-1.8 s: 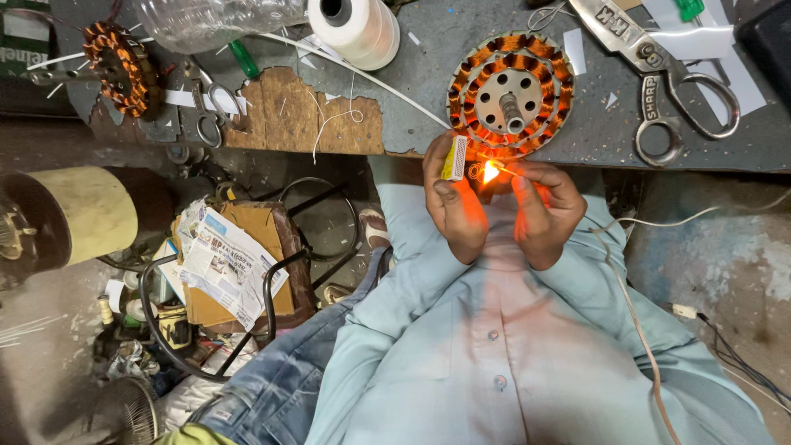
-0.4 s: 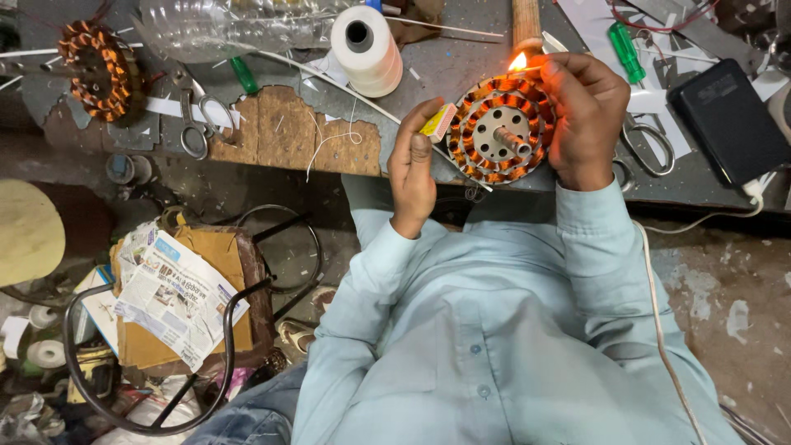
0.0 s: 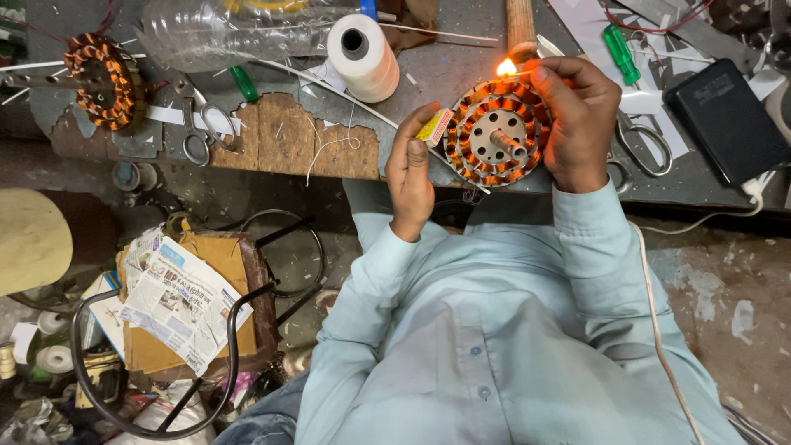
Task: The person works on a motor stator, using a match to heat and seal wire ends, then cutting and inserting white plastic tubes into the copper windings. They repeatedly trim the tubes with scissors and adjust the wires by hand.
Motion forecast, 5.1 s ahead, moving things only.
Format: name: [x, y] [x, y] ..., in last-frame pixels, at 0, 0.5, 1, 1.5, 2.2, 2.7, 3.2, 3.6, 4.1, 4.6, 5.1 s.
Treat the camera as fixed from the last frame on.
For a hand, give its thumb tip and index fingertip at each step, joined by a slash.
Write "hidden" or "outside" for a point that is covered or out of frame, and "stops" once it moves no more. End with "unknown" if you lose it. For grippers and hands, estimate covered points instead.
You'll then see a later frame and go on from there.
yellow matchbox: [435, 126] [436, 131] [438, 119] [442, 110] [421, 116] stops
large metal scissors: [628, 133] [628, 133] [628, 133] [628, 133] [671, 165] outside [610, 231] [465, 231] [429, 248] [424, 245] [448, 243]
long thin white tube: hidden hidden hidden hidden hidden hidden hidden [506, 91] [423, 118] [435, 137] [432, 153]
left hand: [415, 142]/[431, 109] [417, 144]/[430, 112] [415, 132]/[427, 96] [445, 116]/[430, 77] outside unknown
right hand: [543, 72]/[539, 65] [545, 71]/[539, 65] [651, 48]/[672, 31] [729, 124]/[744, 116] [656, 218]/[688, 193] [705, 253]/[728, 224] [562, 280]/[576, 267] [476, 272]/[477, 256] [443, 281]/[441, 269] [438, 273]/[444, 267] [480, 271]/[480, 263]

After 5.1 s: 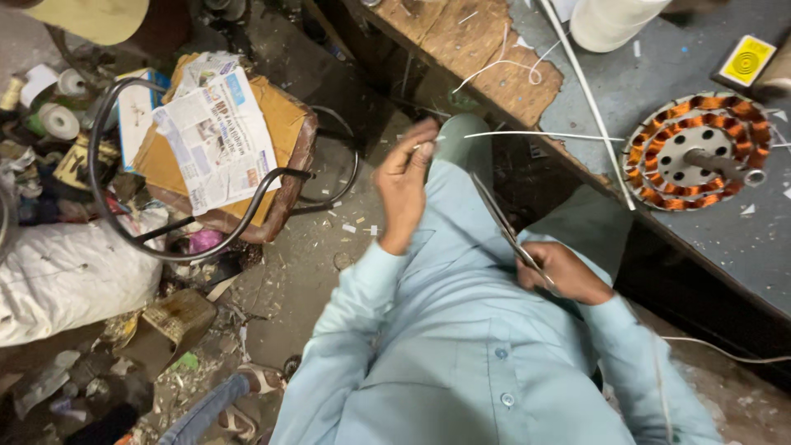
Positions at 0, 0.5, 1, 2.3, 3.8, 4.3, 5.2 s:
large metal scissors: [509, 232] [520, 222] [519, 219] [493, 221] [510, 226] [540, 243] [516, 223]
long thin white tube: [599, 137] [609, 136] [609, 137] [602, 153] [601, 155] [610, 150] [606, 159]
bunch of short white tube pieces: [430, 142] [451, 149] [469, 155] [457, 156] hidden [492, 121] hidden
left hand: [436, 147]/[436, 132] [484, 151]/[482, 142] [466, 164]/[471, 155] [465, 160]/[461, 156] [475, 175]/[477, 175] [482, 137]/[485, 127] [475, 186]/[481, 187]
right hand: [516, 275]/[519, 268] [509, 251]/[517, 249] [513, 254]/[517, 251] [488, 260]/[493, 256] [512, 267]/[519, 261] [543, 289]/[546, 276] [502, 267]/[527, 245]

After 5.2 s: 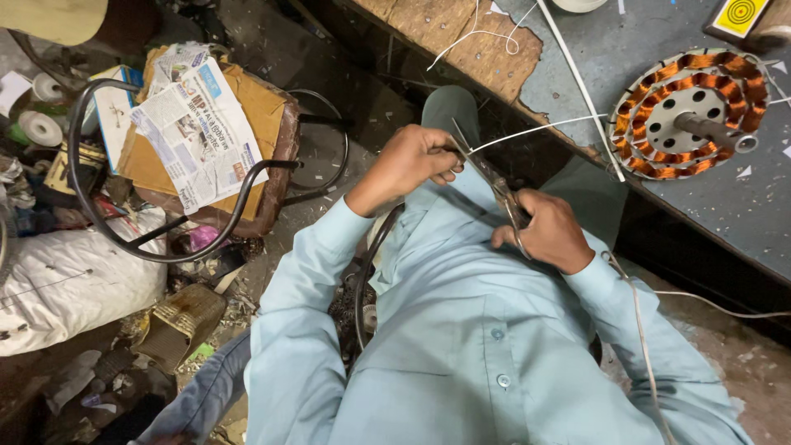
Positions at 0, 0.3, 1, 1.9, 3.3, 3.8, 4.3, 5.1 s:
large metal scissors: [502, 193] [505, 198] [520, 194] [518, 221] [513, 214] [503, 203] [541, 211] [517, 209]
long thin white tube: [587, 117] [589, 110] [591, 104] [577, 119] [588, 120] [577, 115] [601, 114] [600, 107]
bunch of short white tube pieces: hidden hidden [483, 153] [459, 113] [459, 161] [446, 171] [499, 132] [627, 36]
left hand: [455, 159]/[461, 158] [450, 160]/[454, 162] [481, 149]/[487, 146] [454, 129]/[453, 118] [458, 162]/[460, 159] [455, 162]/[459, 162] [574, 77]/[576, 55] [481, 143]/[480, 140]
right hand: [490, 239]/[515, 214] [495, 239]/[521, 227] [516, 232]/[521, 231] [526, 264]/[529, 251] [511, 254]/[530, 249] [501, 256]/[517, 230] [519, 255]/[536, 235] [511, 241]/[514, 237]

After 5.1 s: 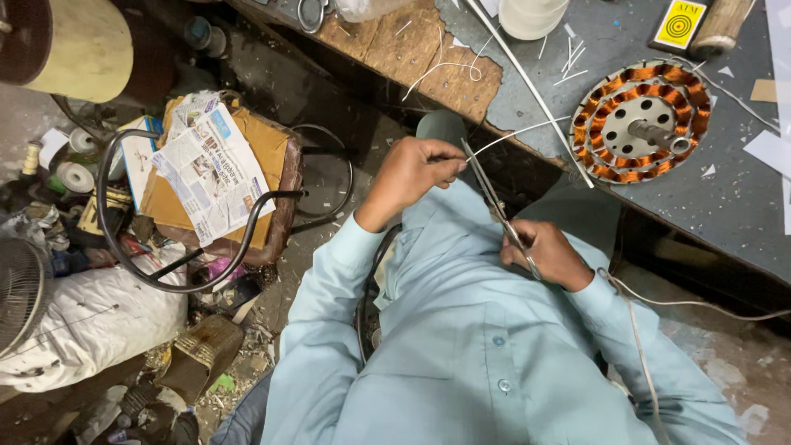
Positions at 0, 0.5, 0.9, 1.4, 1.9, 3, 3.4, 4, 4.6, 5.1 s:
large metal scissors: [504, 222] [560, 249] [776, 190] outside outside stops
copper-wound motor stator: [640, 122] [640, 122] [640, 122] [646, 133] [645, 124] [648, 137] [646, 121] [650, 129] [650, 123] [663, 119]
long thin white tube: [550, 122] [555, 142] stops
left hand: [460, 164]/[460, 162] [462, 124]/[465, 114] [452, 51]/[452, 45] [623, 195]/[637, 139] [627, 149]/[677, 138] [549, 174]/[547, 169] [555, 180]/[553, 170] [552, 170]/[551, 160] [565, 177]/[564, 167] [556, 169]/[554, 157]
right hand: [505, 255]/[508, 250] [560, 280]/[570, 272] [694, 239]/[724, 235] [734, 220]/[751, 209] [632, 203]/[657, 196] [585, 171]/[582, 162] [589, 163]/[585, 161] [590, 170]/[588, 162] [599, 163]/[589, 155] [589, 165]/[589, 152]

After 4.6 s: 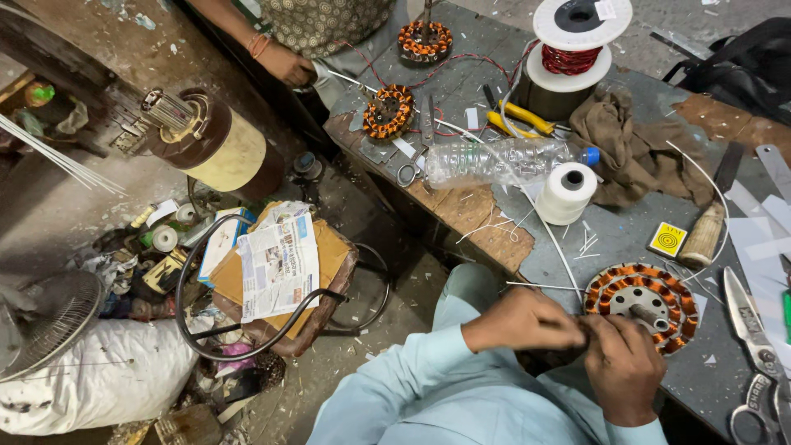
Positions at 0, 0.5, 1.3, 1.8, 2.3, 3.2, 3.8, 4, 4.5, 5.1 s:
large metal scissors: [760, 352] [760, 352] [760, 352] [760, 352] [760, 352] [764, 355] [672, 442] [548, 427] [546, 414] [710, 425]
copper-wound motor stator: [640, 308] [649, 305] [644, 309] [646, 312] [641, 308] [623, 317] stops
short white tube piece: [572, 316] [575, 315] hidden hidden [571, 315] [552, 339] [541, 334] [534, 339] [527, 330] [534, 320]
left hand: [572, 327]/[572, 320] [566, 317]/[565, 308] [572, 330]/[573, 323] [571, 333]/[570, 326] [567, 323]/[565, 314] [546, 333]/[554, 330] [531, 334]/[538, 330] [532, 335]/[536, 331] [520, 321]/[524, 317] [492, 239]/[487, 237]
right hand: [600, 327]/[592, 317] [592, 323]/[592, 313] [600, 331]/[591, 322] [597, 331]/[593, 325] [594, 327]/[589, 322] [733, 428]/[741, 414] outside outside outside outside

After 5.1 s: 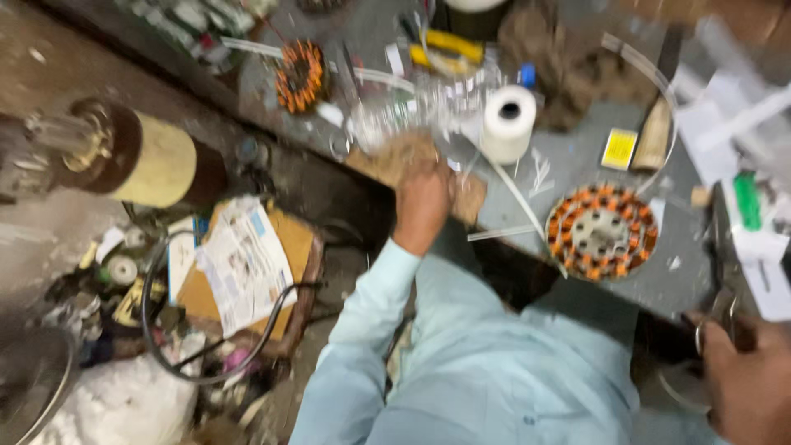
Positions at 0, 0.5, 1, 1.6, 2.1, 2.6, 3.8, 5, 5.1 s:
large metal scissors: [726, 290] [714, 268] stops
copper-wound motor stator: [601, 231] [601, 231] [595, 247] [591, 240] [590, 244] [593, 241] [599, 238] stops
short white tube piece: [515, 249] [518, 241] [517, 270] [531, 267] [517, 256] [514, 255] [544, 266] hidden hidden
left hand: [452, 167]/[446, 166] [509, 246]/[513, 229] [516, 279]/[515, 261] [526, 270]/[525, 262] [514, 258]/[520, 249] [510, 257]/[514, 242] [536, 271]/[538, 259] [526, 278]/[521, 253] [523, 274]/[513, 247]
right hand: [702, 319]/[710, 318] [556, 283]/[565, 263] [541, 279]/[548, 264] [541, 273]/[547, 267] [539, 272]/[545, 270] [540, 273]/[546, 272] [557, 270]/[561, 265] [544, 285]/[549, 258] [545, 285]/[547, 255]

